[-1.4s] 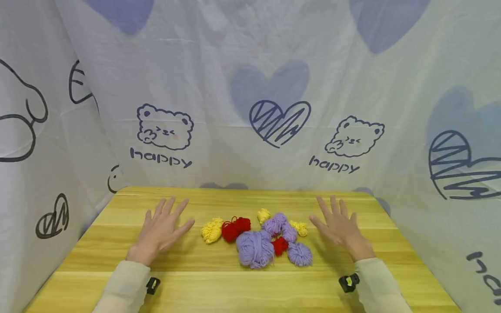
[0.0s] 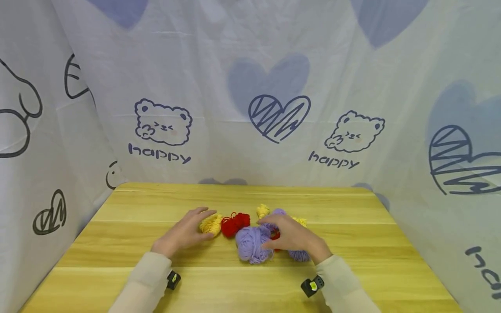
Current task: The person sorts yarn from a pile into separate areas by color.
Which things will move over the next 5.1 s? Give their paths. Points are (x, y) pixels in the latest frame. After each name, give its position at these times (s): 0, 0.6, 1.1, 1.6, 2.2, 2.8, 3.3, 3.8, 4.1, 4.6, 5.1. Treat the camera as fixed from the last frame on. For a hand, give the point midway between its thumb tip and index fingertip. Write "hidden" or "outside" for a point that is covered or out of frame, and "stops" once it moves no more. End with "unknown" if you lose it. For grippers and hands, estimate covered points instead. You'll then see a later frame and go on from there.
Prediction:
right hand: (257, 231) (249, 237) (248, 240) (248, 239) (246, 240) (247, 240) (249, 239) (249, 238) stops

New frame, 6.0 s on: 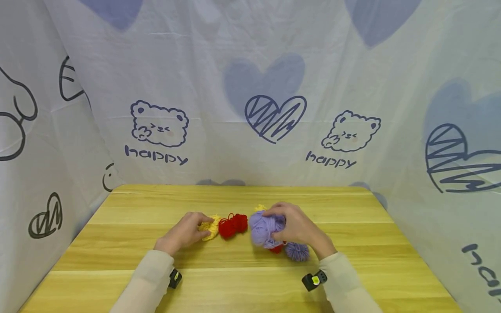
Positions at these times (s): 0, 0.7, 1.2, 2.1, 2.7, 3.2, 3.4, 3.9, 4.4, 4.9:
large purple yarn ball: (268, 230) (294, 225) (317, 219) (354, 220) (363, 221) (369, 223) (370, 223) (372, 227) (375, 228) (376, 233)
right hand: (265, 223) (291, 219) (313, 213) (347, 214) (356, 215) (363, 216) (364, 217) (367, 218) (371, 219) (372, 223)

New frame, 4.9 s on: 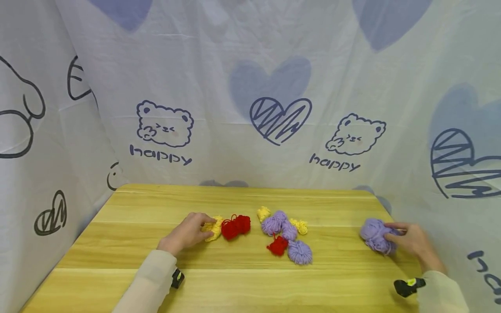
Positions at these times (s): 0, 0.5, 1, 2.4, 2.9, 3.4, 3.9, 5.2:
larger yellow yarn bundle: (212, 229) (212, 229) (212, 229) (212, 229) (211, 229) (209, 229) (204, 227) (184, 221)

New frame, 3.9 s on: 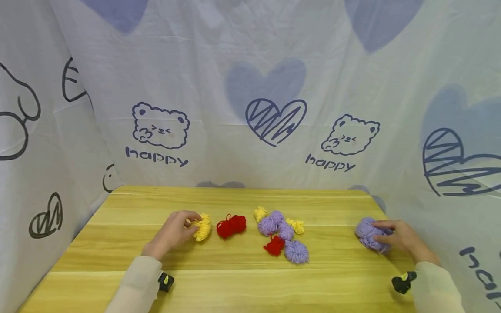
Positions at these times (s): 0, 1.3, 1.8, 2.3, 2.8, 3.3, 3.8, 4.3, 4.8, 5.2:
larger yellow yarn bundle: (201, 228) (180, 223) (175, 221) (164, 221) (157, 218) (153, 215) stops
left hand: (202, 221) (182, 216) (177, 216) (166, 216) (159, 213) (155, 211) (154, 211) (154, 211) (155, 208) (167, 201)

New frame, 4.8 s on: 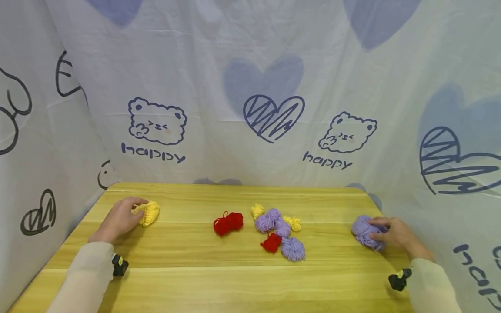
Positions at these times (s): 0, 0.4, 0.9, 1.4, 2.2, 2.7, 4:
left hand: (152, 205) (164, 198) (178, 200) (196, 207) (218, 215) (224, 216) (225, 224)

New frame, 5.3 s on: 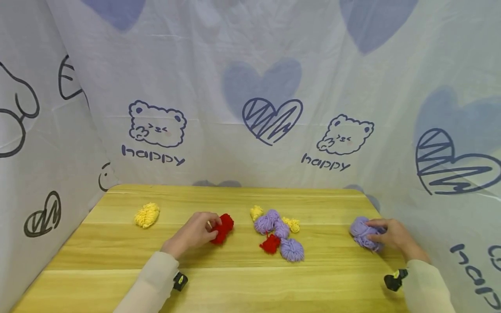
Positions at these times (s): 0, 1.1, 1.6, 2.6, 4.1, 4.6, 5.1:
larger red yarn bundle: (222, 229) (205, 230) (199, 227) (192, 231) (171, 239) (160, 244) (156, 251)
left hand: (220, 226) (204, 228) (198, 225) (191, 229) (172, 238) (163, 242) (158, 250)

